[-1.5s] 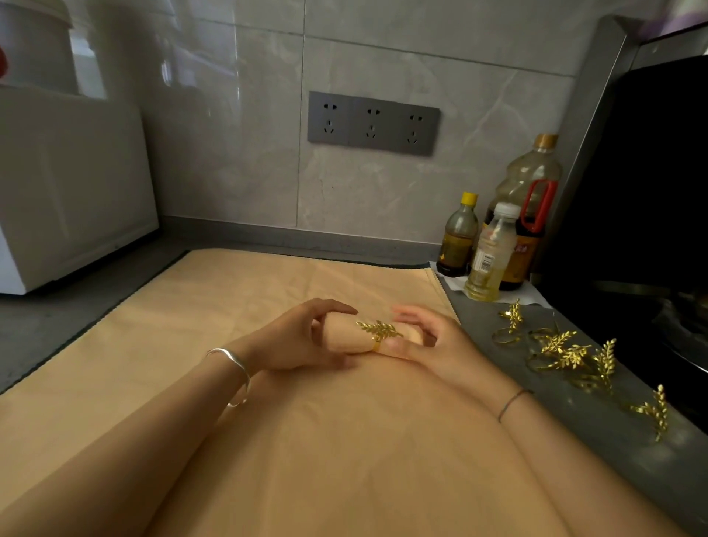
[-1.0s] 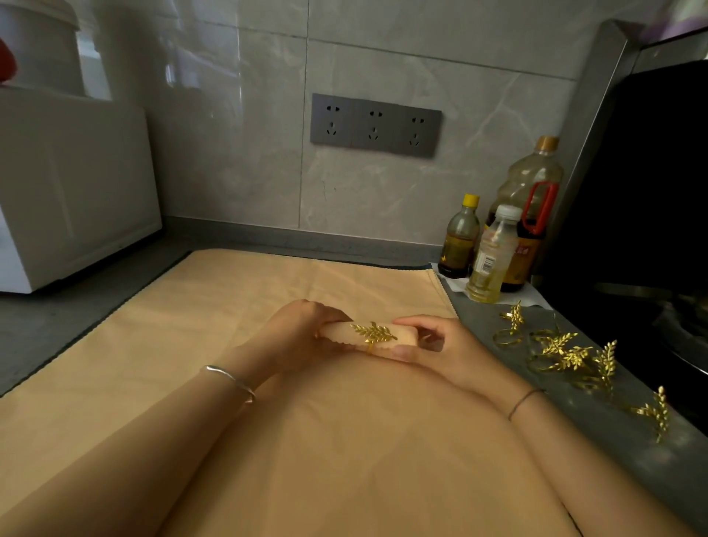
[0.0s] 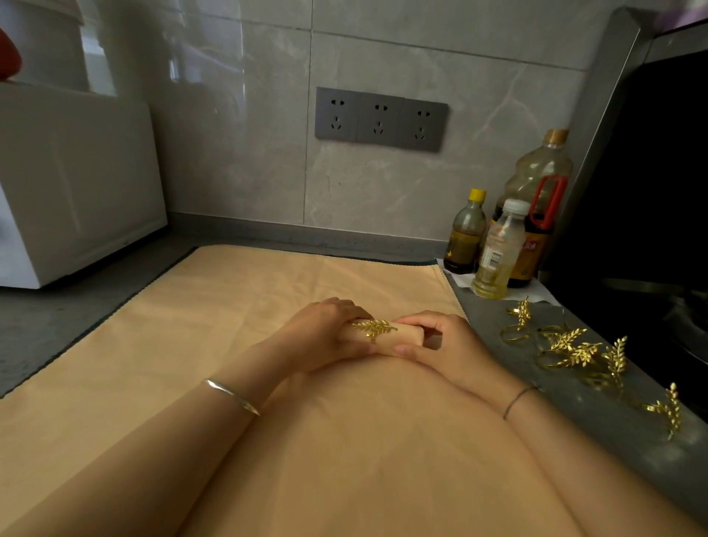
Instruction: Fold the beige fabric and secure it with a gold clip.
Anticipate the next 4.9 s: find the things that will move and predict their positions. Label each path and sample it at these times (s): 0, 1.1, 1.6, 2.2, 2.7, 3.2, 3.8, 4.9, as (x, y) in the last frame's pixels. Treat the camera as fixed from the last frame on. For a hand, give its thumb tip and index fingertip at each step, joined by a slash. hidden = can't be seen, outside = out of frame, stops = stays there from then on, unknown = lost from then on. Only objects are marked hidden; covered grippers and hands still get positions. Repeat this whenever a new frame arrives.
rolled beige napkin with gold leaf ring: (376, 335) (375, 310) (351, 230) (350, 245) stops
left hand: (378, 345)/(375, 316) (342, 311)/(340, 278) (328, 230)/(330, 221) (330, 249)/(324, 233) (341, 326)/(335, 297) (348, 521)/(357, 413) outside/(352, 476) (69, 497)/(111, 436)
right hand: (393, 349)/(388, 323) (396, 331)/(410, 293) (371, 239)/(370, 229) (376, 249)/(384, 233) (383, 323)/(381, 301) (368, 532)/(348, 435) outside/(358, 527) outside

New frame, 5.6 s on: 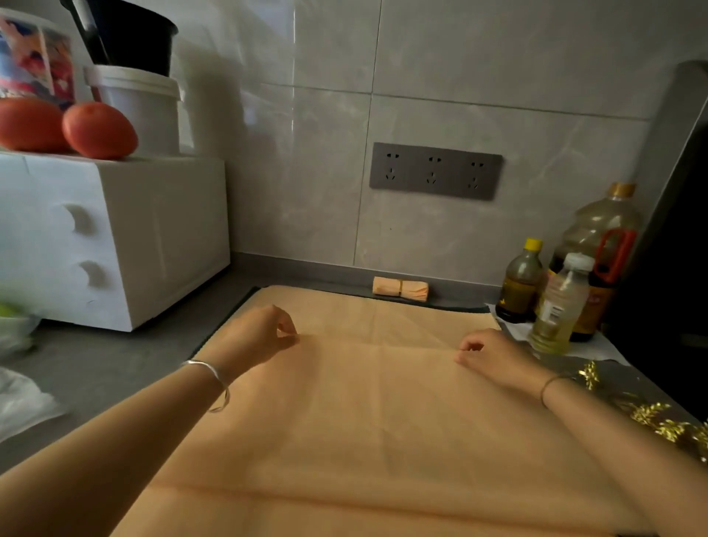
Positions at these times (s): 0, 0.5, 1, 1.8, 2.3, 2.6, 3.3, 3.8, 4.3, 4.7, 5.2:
beige fabric napkin: (378, 410) (378, 416) (372, 409) (382, 410) (379, 408) (382, 425) (383, 422) (396, 454) (398, 426) (394, 416) (394, 416)
left hand: (296, 338)/(297, 333) (298, 337)/(301, 333) (360, 391)/(362, 365) (355, 447)/(350, 383) (274, 422)/(271, 376) (320, 471)/(327, 400) (302, 453)/(333, 424) (314, 433)/(302, 414) (332, 378)/(328, 367) (330, 372)/(325, 359) (390, 405)/(392, 375)
right hand: (453, 355)/(456, 364) (448, 352)/(450, 354) (393, 386)/(386, 365) (465, 428)/(466, 389) (521, 443)/(521, 403) (476, 471)/(462, 408) (506, 472)/(459, 440) (503, 460)/(520, 468) (474, 400)/(480, 408) (477, 393)/(477, 396) (477, 393)/(475, 394)

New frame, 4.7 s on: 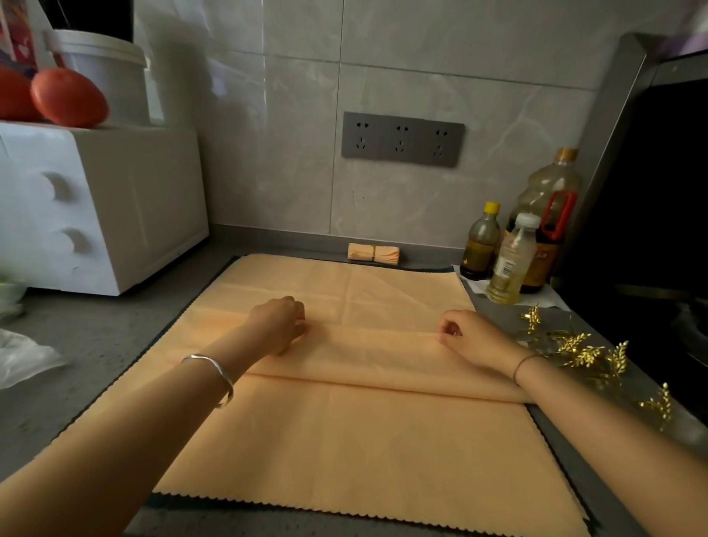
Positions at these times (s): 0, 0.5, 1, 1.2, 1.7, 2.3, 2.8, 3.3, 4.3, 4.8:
beige fabric napkin: (365, 357) (365, 356) (359, 357) (365, 358) (363, 359) (362, 358) (352, 358) (351, 356) (353, 357) (365, 380)
left hand: (308, 322)/(304, 313) (361, 346)/(363, 323) (357, 344)/(356, 319) (356, 345)/(357, 320) (357, 345)/(357, 321) (358, 347)/(353, 321) (298, 335)/(284, 311) (272, 323)/(251, 308) (325, 326)/(321, 326) (334, 372)/(335, 348)
right hand: (436, 334)/(436, 337) (436, 334)/(435, 336) (362, 338)/(361, 316) (384, 346)/(385, 320) (475, 351)/(484, 329) (374, 342)/(376, 319) (371, 343)/(377, 320) (370, 342)/(376, 320) (335, 383)/(328, 363) (416, 376)/(400, 368)

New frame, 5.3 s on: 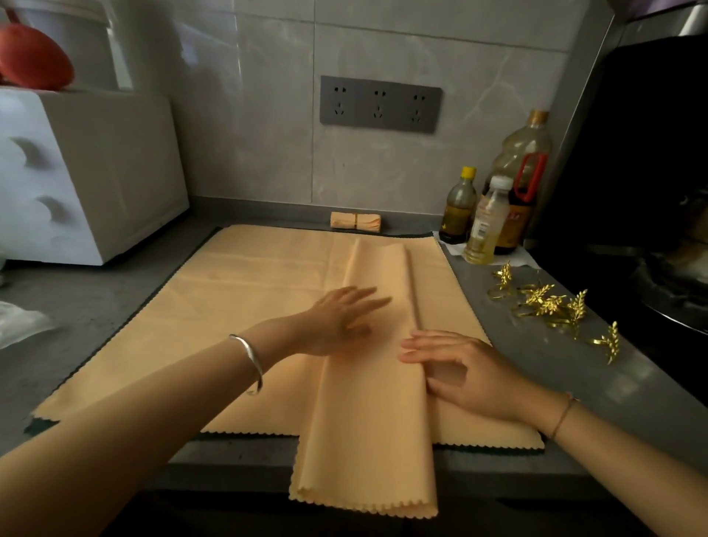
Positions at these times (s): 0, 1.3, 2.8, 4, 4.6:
beige fabric napkin: (374, 349) (383, 293) (381, 308) (388, 318) (393, 338)
left hand: (373, 328)/(391, 294) (351, 305)/(344, 311) (348, 319)/(343, 333) (350, 352)/(389, 312) (350, 351)/(382, 325)
right hand: (421, 378)/(395, 353) (408, 272)/(400, 274) (420, 310)/(426, 309) (437, 347)/(398, 312) (433, 380)/(404, 337)

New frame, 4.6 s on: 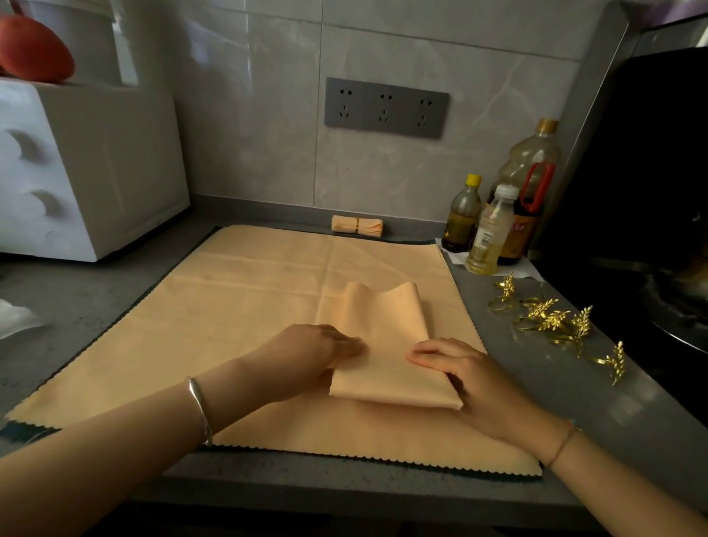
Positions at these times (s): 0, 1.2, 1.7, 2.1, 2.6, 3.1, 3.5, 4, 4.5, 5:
beige fabric napkin: (388, 349) (384, 326) (378, 328) (379, 332) (390, 328) (389, 334) (386, 340) (385, 330) (387, 331) (390, 334)
left hand: (344, 362)/(378, 335) (361, 293)/(356, 296) (359, 297)/(357, 295) (381, 335)/(378, 303) (394, 357)/(393, 315) (374, 352)/(387, 325) (345, 347)/(353, 332) (356, 327)/(350, 294) (383, 314)/(380, 312) (385, 324)/(398, 307)
right hand: (428, 395)/(400, 349) (409, 328)/(416, 318) (387, 314)/(382, 292) (393, 315)/(383, 294) (421, 360)/(404, 324) (429, 347)/(405, 327) (422, 359)/(412, 347) (417, 337)/(430, 331) (416, 331)/(429, 301) (402, 334)/(392, 311)

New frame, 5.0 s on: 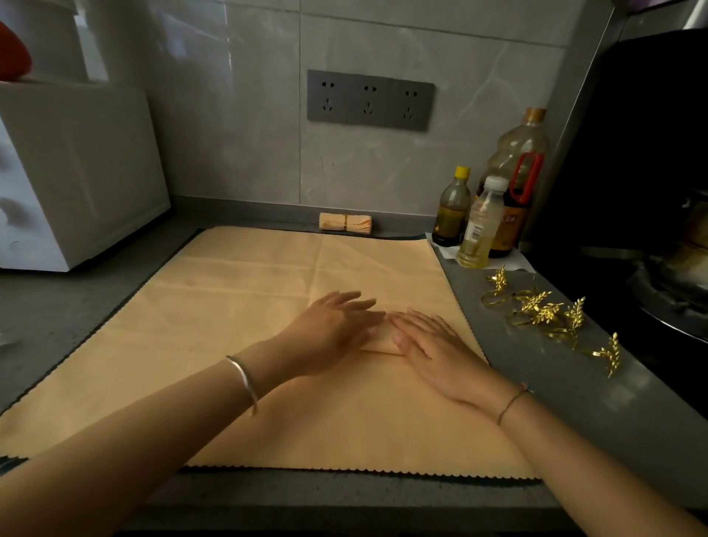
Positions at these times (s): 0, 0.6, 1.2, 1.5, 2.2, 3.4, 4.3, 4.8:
beige fabric napkin: (382, 335) (386, 339) (380, 340) (377, 331) (387, 326) (394, 301) (440, 308) (395, 294)
gold leaf napkin ring: (528, 313) (528, 313) (528, 313) (528, 313) (528, 313) (528, 313) (527, 317) (440, 296)
left hand: (375, 326)/(389, 306) (368, 353)/(386, 322) (362, 340)/(358, 332) (352, 324)/(356, 322) (383, 329)/(403, 305) (400, 308)/(395, 294) (461, 315)/(453, 297) (408, 300)/(402, 281)
right hand: (394, 334)/(383, 310) (402, 358)/(389, 335) (402, 349)/(400, 334) (407, 331)/(408, 327) (401, 319)/(408, 320) (412, 311)/(415, 293) (505, 319)/(517, 296) (422, 309)/(426, 271)

